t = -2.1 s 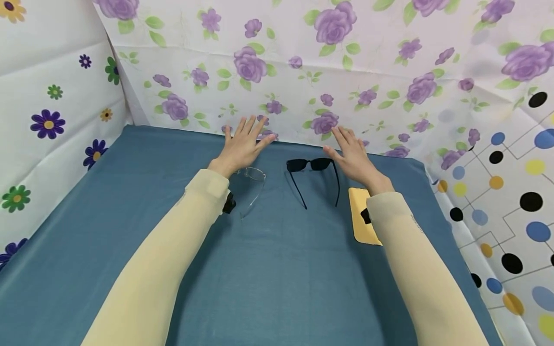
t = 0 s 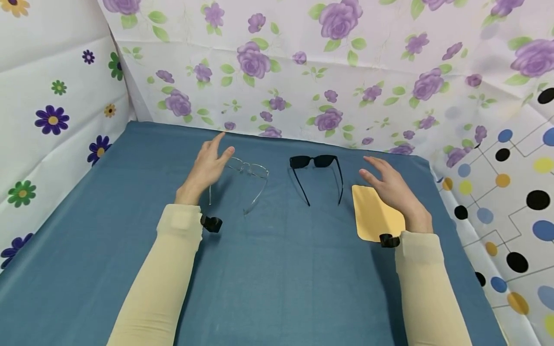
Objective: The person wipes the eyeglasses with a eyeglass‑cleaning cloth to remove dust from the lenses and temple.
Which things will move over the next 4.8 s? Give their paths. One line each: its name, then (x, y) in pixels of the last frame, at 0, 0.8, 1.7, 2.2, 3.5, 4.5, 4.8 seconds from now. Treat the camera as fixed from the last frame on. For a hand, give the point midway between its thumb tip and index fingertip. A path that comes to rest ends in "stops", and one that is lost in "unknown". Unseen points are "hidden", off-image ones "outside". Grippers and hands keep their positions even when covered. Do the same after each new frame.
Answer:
left hand: (227, 140) (225, 148) (226, 154) (226, 155) (222, 162) stops
right hand: (356, 165) (353, 181) unknown

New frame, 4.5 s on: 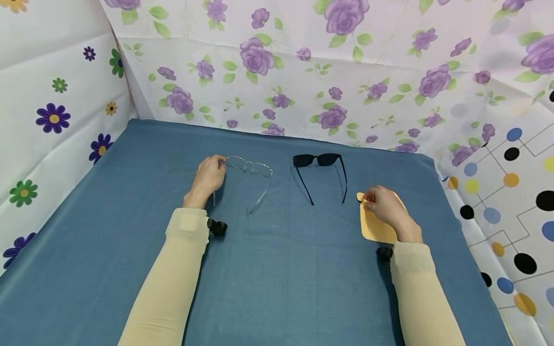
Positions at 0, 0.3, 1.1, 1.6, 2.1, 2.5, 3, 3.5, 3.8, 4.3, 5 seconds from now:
thin metal-frame eyeglasses: (248, 172) (248, 171) (249, 171) (248, 178) (250, 182) (251, 183) (256, 185) (260, 189) (261, 183) (268, 172) (276, 176)
yellow cleaning cloth: (382, 216) (381, 217) (377, 216) (367, 211) (366, 210) (364, 209) (360, 208) (360, 207) (357, 205) (350, 202) (337, 191)
left hand: (223, 162) (223, 161) (223, 160) (228, 160) (233, 162) (236, 163) (244, 161) (254, 163) (257, 159) (259, 154) (264, 155)
right hand: (358, 202) (358, 202) (361, 195) (360, 187) (360, 186) (359, 185) (358, 185) (358, 185) (358, 184) (355, 182) (344, 171)

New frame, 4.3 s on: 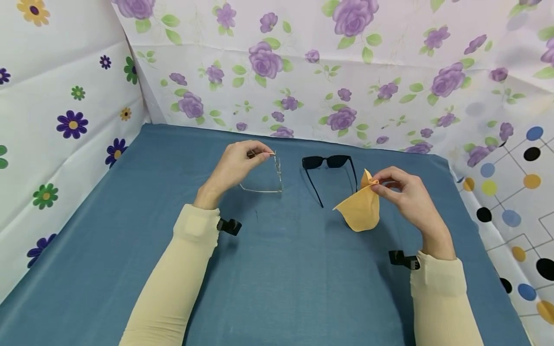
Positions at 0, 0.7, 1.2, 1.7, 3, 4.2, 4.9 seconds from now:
thin metal-frame eyeglasses: (277, 174) (285, 178) (286, 178) (288, 179) (285, 179) (285, 180) (296, 187)
yellow cleaning cloth: (360, 204) (347, 193) (343, 193) (356, 198) (355, 201) (344, 180) (331, 178)
left hand: (268, 156) (273, 157) (274, 157) (275, 158) (274, 158) (274, 158) (287, 166)
right hand: (365, 184) (354, 173) (350, 170) (350, 165) (352, 171) (346, 169) (328, 164)

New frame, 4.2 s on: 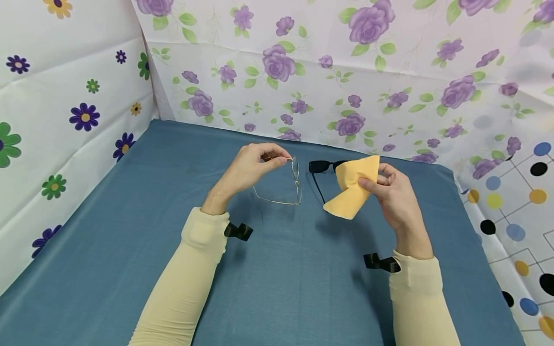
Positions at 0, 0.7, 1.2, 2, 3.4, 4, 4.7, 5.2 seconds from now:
thin metal-frame eyeglasses: (295, 183) (307, 190) (313, 194) (311, 191) (312, 192) (312, 190) (313, 186) (316, 191)
yellow cleaning cloth: (353, 185) (341, 183) (328, 184) (320, 187) (320, 186) (321, 186) (323, 191) (326, 185)
left hand: (285, 161) (298, 169) (305, 172) (303, 167) (304, 166) (302, 165) (298, 159) (304, 166)
right hand: (356, 174) (339, 168) (323, 174) (310, 177) (311, 175) (311, 181) (312, 182) (314, 177)

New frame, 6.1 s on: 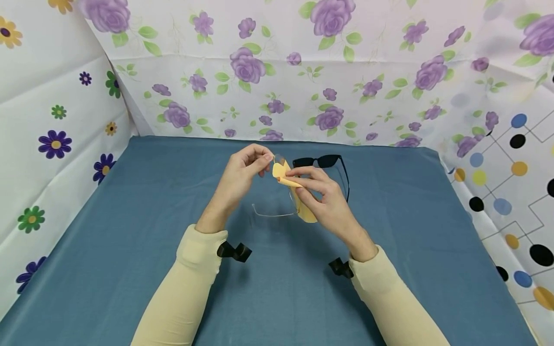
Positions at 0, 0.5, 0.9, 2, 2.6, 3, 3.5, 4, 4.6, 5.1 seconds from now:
thin metal-frame eyeglasses: (288, 187) (289, 184) (292, 187) (291, 198) (291, 201) (291, 202) (287, 198) (286, 195) stops
left hand: (270, 158) (269, 158) (272, 160) (281, 170) (283, 173) (281, 171) (276, 165) (274, 161) (273, 161) (278, 165)
right hand: (286, 185) (289, 181) (293, 178) (292, 176) (294, 176) (296, 175) (297, 176) (296, 177) (296, 177) (289, 179)

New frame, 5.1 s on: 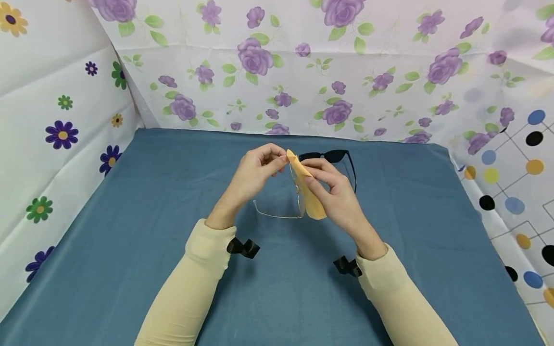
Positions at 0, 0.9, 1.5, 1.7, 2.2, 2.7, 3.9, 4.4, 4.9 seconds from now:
thin metal-frame eyeglasses: (295, 187) (291, 181) (292, 182) (293, 181) (291, 178) (292, 178) (289, 176) stops
yellow cleaning cloth: (306, 185) (309, 187) (306, 193) (308, 193) (306, 193) (305, 193) (300, 194) (297, 192) (301, 189)
left hand: (285, 160) (277, 154) (279, 155) (279, 154) stops
right hand: (296, 174) (302, 174) (294, 179) (295, 180) (295, 183) (293, 183) (290, 187) (288, 187) (291, 183)

